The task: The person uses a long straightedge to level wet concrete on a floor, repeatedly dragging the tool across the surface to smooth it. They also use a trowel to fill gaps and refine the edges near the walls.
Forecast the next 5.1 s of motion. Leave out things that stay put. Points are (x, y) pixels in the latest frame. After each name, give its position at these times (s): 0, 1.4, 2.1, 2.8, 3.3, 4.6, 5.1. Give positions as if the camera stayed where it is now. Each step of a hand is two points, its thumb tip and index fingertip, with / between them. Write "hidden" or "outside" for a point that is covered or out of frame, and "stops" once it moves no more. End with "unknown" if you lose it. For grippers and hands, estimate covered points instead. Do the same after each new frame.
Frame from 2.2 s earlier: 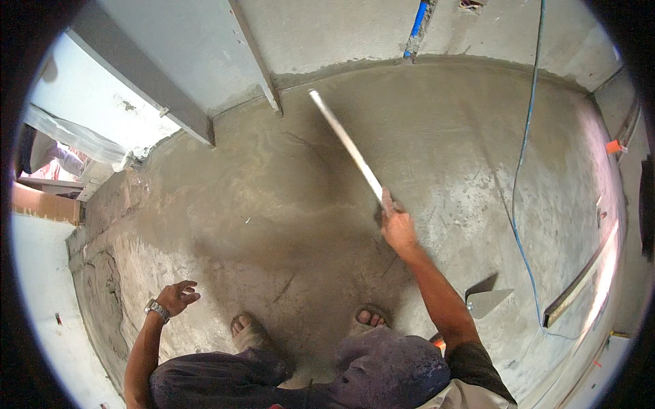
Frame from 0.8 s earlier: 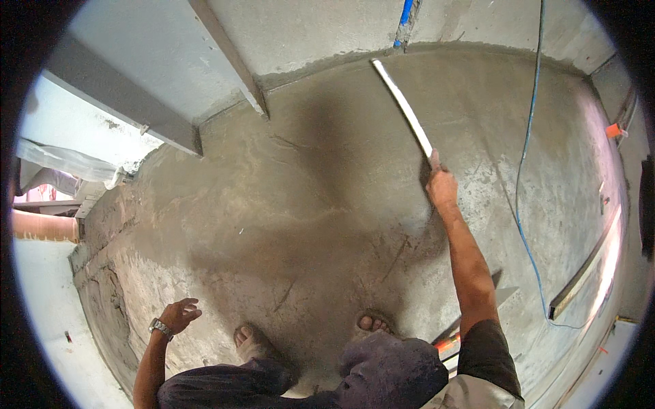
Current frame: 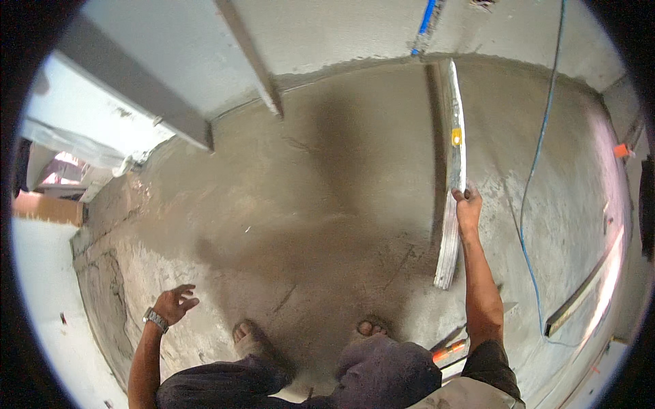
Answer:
long aluminum spirit level (straightedge): (456, 169) (376, 262) (335, 236) (338, 203) (350, 164) (300, 232) (283, 188)
left hand: (198, 302)/(190, 287) (242, 365)/(242, 358) stops
right hand: (457, 190)/(461, 179) (357, 280)/(383, 268) (323, 262)/(343, 246) (332, 229)/(349, 208) (344, 184)/(358, 175) (307, 265)/(314, 244) (288, 217)/(293, 194)

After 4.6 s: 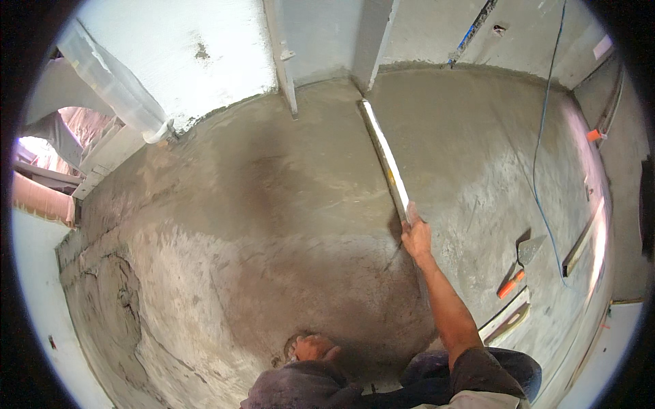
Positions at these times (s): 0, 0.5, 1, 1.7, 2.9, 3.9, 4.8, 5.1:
long aluminum spirit level (straightedge): (398, 192) (382, 153) (387, 156) (377, 152) (417, 195) (398, 220) (363, 229) (310, 229)
right hand: (406, 222)/(413, 201) (387, 178)/(391, 158) (391, 180)/(397, 161) (385, 175)/(387, 155) (415, 226)/(426, 204) (391, 257)/(405, 230) (362, 263)/(373, 237) (318, 261)/(322, 234)

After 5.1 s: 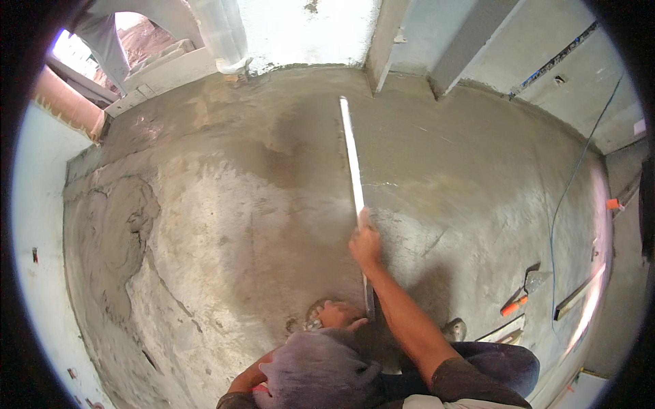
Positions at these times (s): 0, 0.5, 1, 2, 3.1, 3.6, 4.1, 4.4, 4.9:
long aluminum spirit level (straightedge): (359, 199) (356, 220) (323, 149) (370, 150) (350, 147) (340, 147) (315, 152) (304, 154) (294, 157)
right hand: (358, 232)/(369, 206) (407, 246)/(389, 226) (360, 164)/(338, 144) (368, 179)/(379, 155) (351, 174)/(360, 152) (338, 169)/(349, 148) (315, 174)/(323, 153) (311, 176)/(314, 152) (303, 177)/(306, 155)

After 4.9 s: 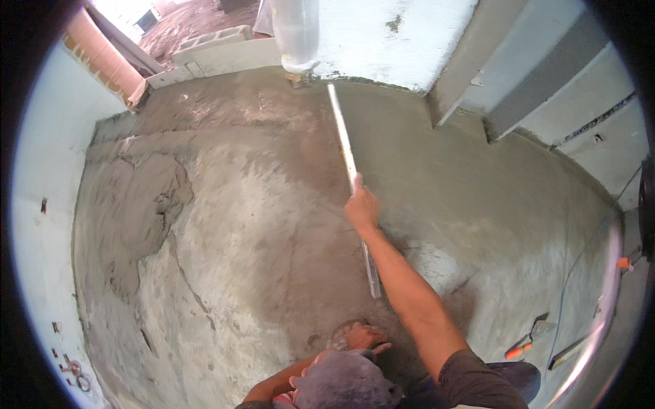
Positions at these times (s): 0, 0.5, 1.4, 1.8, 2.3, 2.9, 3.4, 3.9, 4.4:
long aluminum spirit level (straightedge): (352, 176) (423, 188) (421, 179) (410, 176) (388, 174) (371, 172) (355, 171) (346, 174) (350, 218)
right hand: (357, 198)/(364, 176) (414, 213)/(429, 195) (417, 199)/(428, 181) (406, 194)/(417, 178) (383, 192)/(396, 176) (367, 193)/(378, 172) (354, 193)/(362, 171) (355, 204)/(359, 177) (384, 242)/(370, 221)

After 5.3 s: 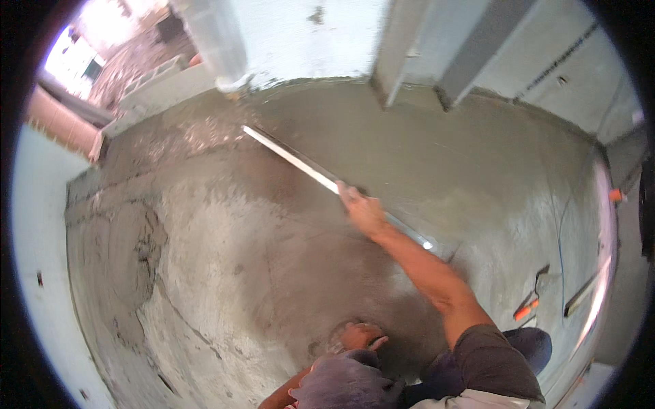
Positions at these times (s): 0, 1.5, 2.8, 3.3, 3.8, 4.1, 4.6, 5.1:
long aluminum spirit level (straightedge): (330, 183) (406, 206) (442, 170) (437, 167) (436, 169) (440, 164) (449, 163) (459, 169)
left hand: (383, 337)/(376, 334) (359, 348)/(358, 343) (353, 350)/(352, 346) stops
right hand: (352, 209)/(339, 184) (402, 234)/(416, 214) (445, 191)/(450, 173) (440, 190)/(444, 172) (441, 189)/(444, 172) (446, 184)/(447, 166) (455, 185)/(456, 167) (458, 191)/(463, 173)

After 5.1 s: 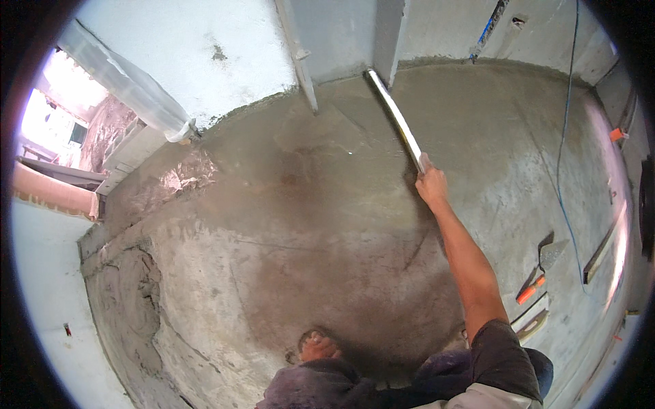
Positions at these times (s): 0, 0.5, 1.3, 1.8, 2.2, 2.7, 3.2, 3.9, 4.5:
long aluminum spirit level (straightedge): (416, 153) (400, 170) (401, 145) (427, 171) (388, 194) (373, 203) (338, 187) (362, 206) (363, 215)
right hand: (420, 177)/(422, 156) (410, 187)/(406, 166) (418, 165)/(411, 146) (437, 192)/(434, 172) (399, 221)/(399, 199) (387, 230)/(386, 207) (348, 216)/(351, 187) (375, 241)/(378, 215) (363, 250)/(371, 222)

